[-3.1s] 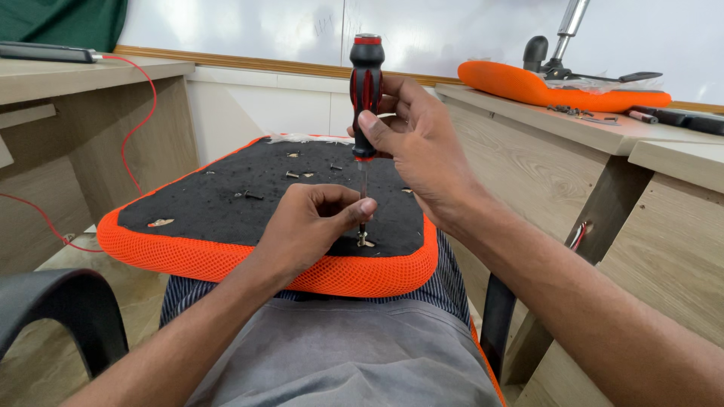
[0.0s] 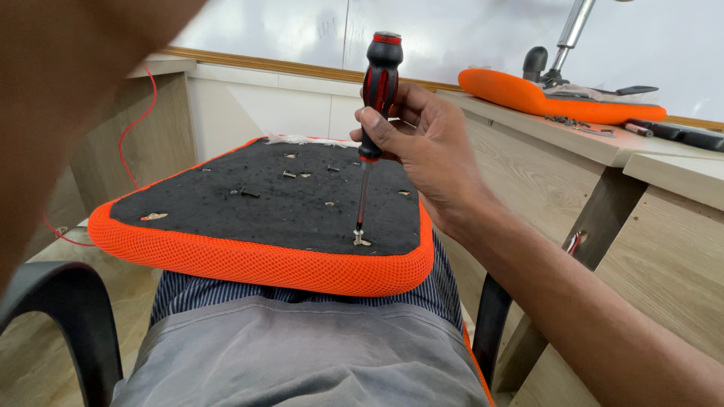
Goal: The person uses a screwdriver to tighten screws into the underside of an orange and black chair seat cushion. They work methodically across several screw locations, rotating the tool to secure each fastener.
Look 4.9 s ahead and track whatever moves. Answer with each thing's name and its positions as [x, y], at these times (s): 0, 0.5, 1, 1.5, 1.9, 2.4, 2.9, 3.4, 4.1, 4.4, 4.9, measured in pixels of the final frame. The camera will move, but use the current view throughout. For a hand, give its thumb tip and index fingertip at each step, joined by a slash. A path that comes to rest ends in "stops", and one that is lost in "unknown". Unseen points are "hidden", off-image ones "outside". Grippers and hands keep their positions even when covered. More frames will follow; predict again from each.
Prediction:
red and black screwdriver: [372, 128] [375, 129] [377, 130] [380, 132] [373, 132] [346, 134] [381, 129] [384, 133] [380, 136] [373, 135] [385, 135]
right hand: [361, 119]/[367, 99] [363, 122]/[363, 103] [367, 122]/[361, 99] [373, 122]/[368, 103] [377, 122]/[369, 107] [366, 116]/[356, 105] [379, 118]/[374, 102] [379, 121]/[376, 107] [377, 121]/[368, 107] [377, 121]/[370, 113] [384, 114]/[377, 104]

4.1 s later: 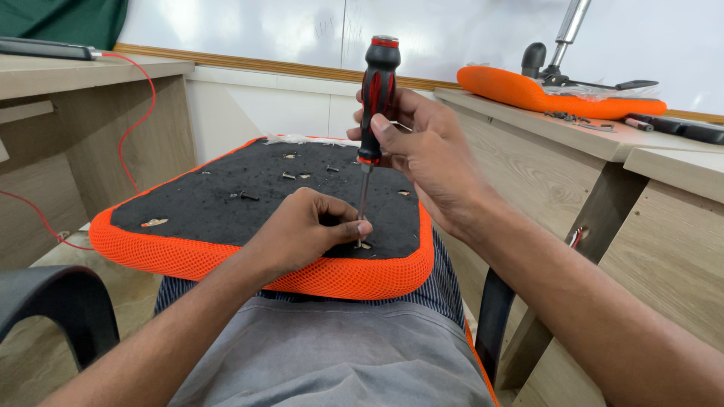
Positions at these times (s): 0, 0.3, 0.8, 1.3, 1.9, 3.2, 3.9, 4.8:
red and black screwdriver: [372, 133] [365, 132] [378, 132] [369, 131] [381, 132] [401, 131] stops
left hand: [368, 229]/[365, 231] [368, 228]/[363, 231] [367, 231]/[363, 229] [365, 247]/[357, 243] [364, 245]/[355, 244] [367, 247]/[362, 236] stops
right hand: [368, 118]/[360, 105] [369, 118]/[361, 111] [375, 111]/[368, 101] [365, 122]/[367, 98] [377, 123]/[387, 97] [393, 82]/[414, 74] [403, 90]/[414, 97] [397, 86]/[415, 103]

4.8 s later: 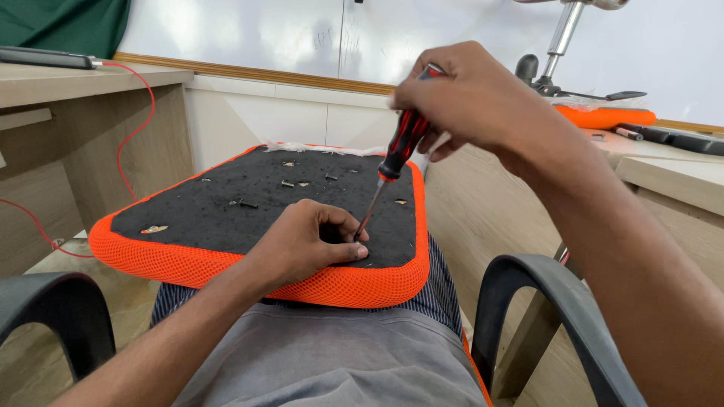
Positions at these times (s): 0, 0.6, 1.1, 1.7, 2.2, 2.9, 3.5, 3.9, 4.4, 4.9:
red and black screwdriver: [403, 145] [411, 142] [406, 142] [391, 141] stops
right hand: [395, 99]/[412, 115] [408, 107]/[416, 91] [424, 75]/[402, 100] [405, 89]/[381, 95] [395, 99]/[386, 100] [400, 96]/[386, 94] [413, 89]/[390, 85] [407, 89]/[389, 87] [405, 92]/[390, 86] [402, 95]/[389, 87]

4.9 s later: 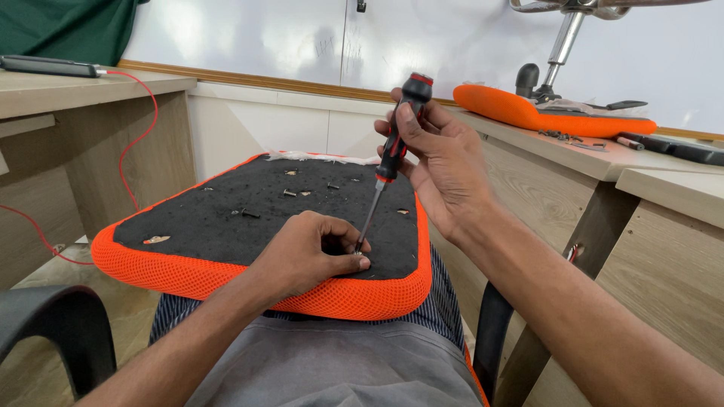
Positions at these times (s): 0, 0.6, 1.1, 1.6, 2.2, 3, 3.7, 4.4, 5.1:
red and black screwdriver: [395, 150] [390, 148] [383, 147] [371, 146] [374, 145] [382, 147] [374, 151] stops
right hand: [406, 108]/[393, 100] [411, 106]/[392, 104] [391, 129]/[382, 124] [384, 132]/[369, 129] [375, 145]/[370, 139] [385, 148]/[369, 144] [381, 149]/[364, 149] [373, 152]/[366, 146] [383, 151]/[368, 145]

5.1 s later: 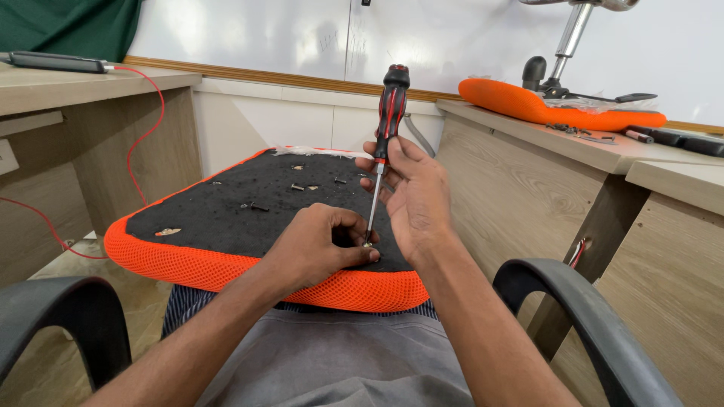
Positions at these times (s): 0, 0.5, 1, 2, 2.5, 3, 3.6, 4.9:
right hand: [390, 142]/[375, 137] [387, 138]/[376, 135] [384, 140]/[372, 134] [389, 138]/[373, 131] [378, 143]/[371, 133] [394, 139]/[382, 134] [380, 138]/[373, 129] [394, 131]/[380, 118]

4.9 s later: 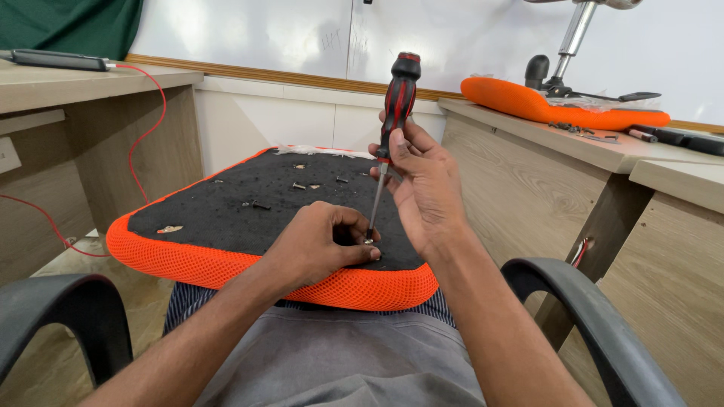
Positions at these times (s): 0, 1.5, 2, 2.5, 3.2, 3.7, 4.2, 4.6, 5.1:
right hand: [396, 129]/[381, 117] [384, 136]/[374, 126] stops

